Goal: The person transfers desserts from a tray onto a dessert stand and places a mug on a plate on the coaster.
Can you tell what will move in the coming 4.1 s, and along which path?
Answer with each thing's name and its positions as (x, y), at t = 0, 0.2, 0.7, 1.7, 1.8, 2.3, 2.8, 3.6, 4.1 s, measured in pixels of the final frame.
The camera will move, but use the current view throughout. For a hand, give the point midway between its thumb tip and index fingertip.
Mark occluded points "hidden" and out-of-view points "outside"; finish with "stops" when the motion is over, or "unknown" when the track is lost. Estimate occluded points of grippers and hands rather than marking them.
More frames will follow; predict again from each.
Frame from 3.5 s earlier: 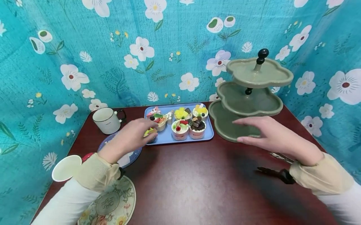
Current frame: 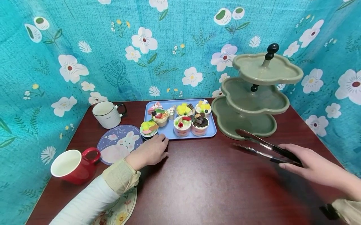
metal tongs with black handles: (272, 153) (260, 145) (246, 137) (222, 130) (221, 130) (218, 130) stops
right hand: (280, 158) (271, 154) (255, 144) (234, 138) (233, 137) (229, 137) stops

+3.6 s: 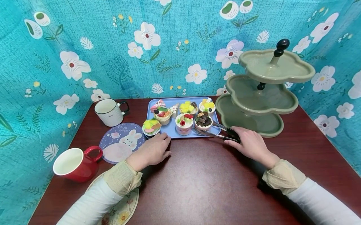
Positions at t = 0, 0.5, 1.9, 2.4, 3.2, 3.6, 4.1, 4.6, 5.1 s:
metal tongs with black handles: (221, 131) (221, 131) (238, 132) (244, 132) (247, 126) (244, 123) (243, 119) (242, 117) (241, 116)
chocolate-topped dessert cup: (203, 123) (203, 123) (220, 120) (227, 118) (232, 114) (231, 111) (231, 108) stops
right hand: (231, 135) (231, 135) (250, 136) (256, 135) (259, 135) (257, 133) (257, 129) (255, 126) (254, 123)

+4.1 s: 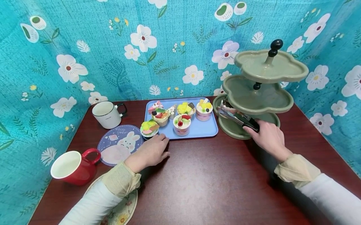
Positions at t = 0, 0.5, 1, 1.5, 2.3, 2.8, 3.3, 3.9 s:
metal tongs with black handles: (240, 119) (239, 117) (238, 116) (239, 115) (241, 117) (250, 123) (249, 129) (230, 125)
right hand: (254, 128) (252, 125) (250, 123) (251, 121) (255, 126) (262, 133) (260, 137) (241, 132)

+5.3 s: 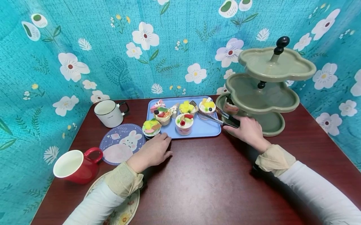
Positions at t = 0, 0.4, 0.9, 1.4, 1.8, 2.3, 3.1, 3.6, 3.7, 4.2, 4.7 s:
metal tongs with black handles: (223, 118) (223, 118) (223, 119) (224, 118) (227, 118) (232, 120) (239, 123) (244, 126) (245, 126) (248, 127) (252, 128)
pink dessert cup with yellow fruit and blueberry: (207, 109) (207, 109) (208, 109) (209, 108) (212, 107) (216, 108) (221, 112) (226, 114) (227, 114) (230, 116) (235, 117)
right hand: (231, 121) (232, 121) (232, 122) (234, 122) (237, 122) (243, 123) (250, 129) (255, 131) (256, 131) (260, 132) (265, 133)

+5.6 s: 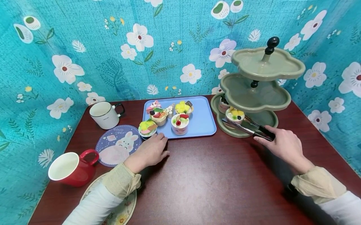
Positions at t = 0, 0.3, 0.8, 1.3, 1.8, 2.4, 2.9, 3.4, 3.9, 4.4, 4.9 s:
metal tongs with black handles: (251, 128) (251, 128) (252, 128) (252, 128) (255, 128) (267, 137) (264, 146) (248, 144) (227, 138) (210, 133) (200, 131)
right hand: (263, 133) (264, 133) (264, 133) (264, 133) (267, 135) (279, 146) (274, 153) (257, 153) (237, 146) (221, 138) (210, 134)

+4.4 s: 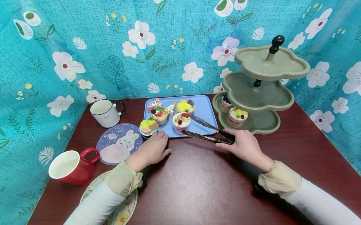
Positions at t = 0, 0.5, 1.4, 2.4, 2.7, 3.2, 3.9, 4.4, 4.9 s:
metal tongs with black handles: (212, 133) (202, 130) (198, 128) (209, 130) (216, 131) (226, 135) (239, 141) (251, 142) (265, 143)
pink dessert cup with cherry and strawberry: (182, 122) (182, 122) (180, 122) (190, 122) (196, 122) (206, 124) (218, 129) (228, 129) (242, 129)
right hand: (223, 137) (212, 134) (207, 132) (219, 132) (226, 134) (237, 138) (250, 145) (261, 148) (276, 149)

